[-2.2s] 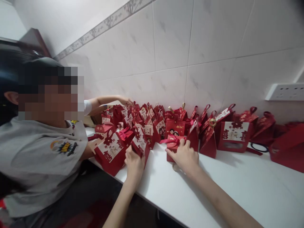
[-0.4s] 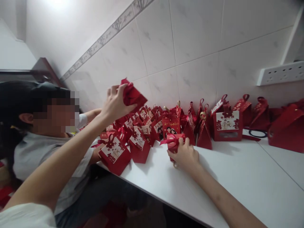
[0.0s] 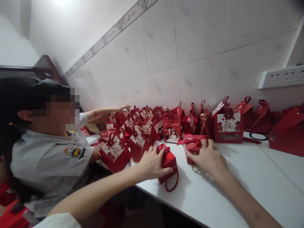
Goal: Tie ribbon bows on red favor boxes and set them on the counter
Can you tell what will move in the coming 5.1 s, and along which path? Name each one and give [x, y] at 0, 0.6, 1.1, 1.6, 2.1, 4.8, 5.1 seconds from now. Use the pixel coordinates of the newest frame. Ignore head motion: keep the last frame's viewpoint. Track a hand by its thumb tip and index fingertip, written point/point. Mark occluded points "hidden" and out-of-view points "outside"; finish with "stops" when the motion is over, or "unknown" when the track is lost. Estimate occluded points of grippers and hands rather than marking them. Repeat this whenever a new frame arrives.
red favor box with bow and red cord handles: [168, 165] [166, 163] [166, 163] [166, 163] [166, 162] [170, 154] [175, 158]
red gift bag with white printed flap: [114, 154] [116, 153] [125, 140] [124, 139] [126, 140] stops
left hand: [172, 164]/[166, 145] [113, 154]/[100, 147] [129, 141]/[121, 136] [128, 147]/[117, 141] [158, 166]/[160, 161] [162, 156]/[158, 144] [173, 164]/[162, 146]

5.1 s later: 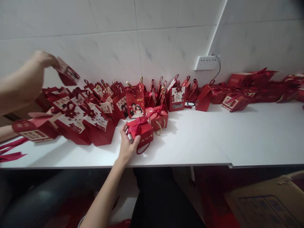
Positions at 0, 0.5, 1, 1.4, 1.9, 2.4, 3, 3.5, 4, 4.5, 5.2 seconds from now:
red favor box with bow and red cord handles: [141, 132] [170, 150] [178, 149] [181, 157] [176, 162] [178, 163] [179, 167] [180, 166] [179, 161] stops
left hand: [140, 136]/[128, 123] [174, 164]/[154, 141] [164, 144]/[160, 133] [167, 144]/[165, 135] [166, 140]/[165, 137] [164, 142]/[162, 140] [163, 143]/[160, 151] [164, 144]/[162, 149] [179, 158]/[184, 155] [182, 158]/[187, 156] [181, 159]/[187, 157]

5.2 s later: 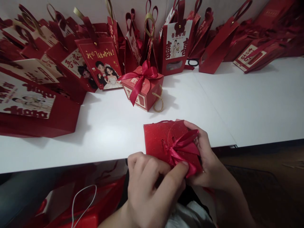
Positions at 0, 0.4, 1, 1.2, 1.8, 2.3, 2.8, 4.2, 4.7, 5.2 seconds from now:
red favor box with bow and red cord handles: [171, 147] [171, 147] [171, 145] [178, 134] [219, 138] [205, 155] [189, 135] [188, 142] [195, 150] [186, 148]
left hand: [176, 168]/[186, 165] [176, 169]/[185, 166] [149, 142]/[149, 148] [138, 127]/[138, 124] [155, 135]/[155, 134] [195, 159]/[184, 127] [181, 146]/[169, 134] [172, 141]/[156, 113] [169, 176]/[165, 154] [167, 174]/[162, 132]
right hand: [178, 170]/[185, 122] [178, 171]/[185, 122] [174, 167]/[184, 122] [183, 155]/[194, 117] [254, 131]/[216, 130] [240, 134]/[196, 141] [196, 142]/[196, 125] [250, 153]/[195, 118] [208, 164]/[216, 138] [186, 167]/[207, 129]

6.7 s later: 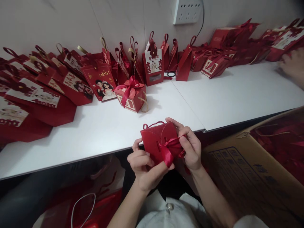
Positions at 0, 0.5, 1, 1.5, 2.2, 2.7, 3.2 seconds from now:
red favor box with bow and red cord handles: [161, 144] [162, 143] [166, 143] [203, 132] [214, 142] [209, 144] [204, 141]
left hand: [170, 159]/[168, 164] [169, 160]/[168, 163] [152, 140]/[152, 144] [160, 129]/[162, 130] [187, 141]/[185, 142] [185, 143]/[183, 144] [183, 142]/[181, 143]
right hand: [180, 135]/[179, 141] [185, 165]/[178, 139] [173, 162]/[179, 136] [222, 125]/[206, 129] [227, 134]/[211, 136] [223, 136]/[206, 137] [216, 133]/[195, 133]

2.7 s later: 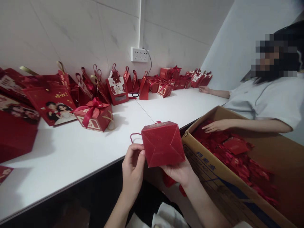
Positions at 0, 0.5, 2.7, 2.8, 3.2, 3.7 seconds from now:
red favor box with bow and red cord handles: [162, 145] [161, 145] hidden [269, 146] [271, 153] [275, 152]
left hand: [145, 149]/[145, 151] [144, 148]/[144, 151] [193, 143]/[197, 136] stops

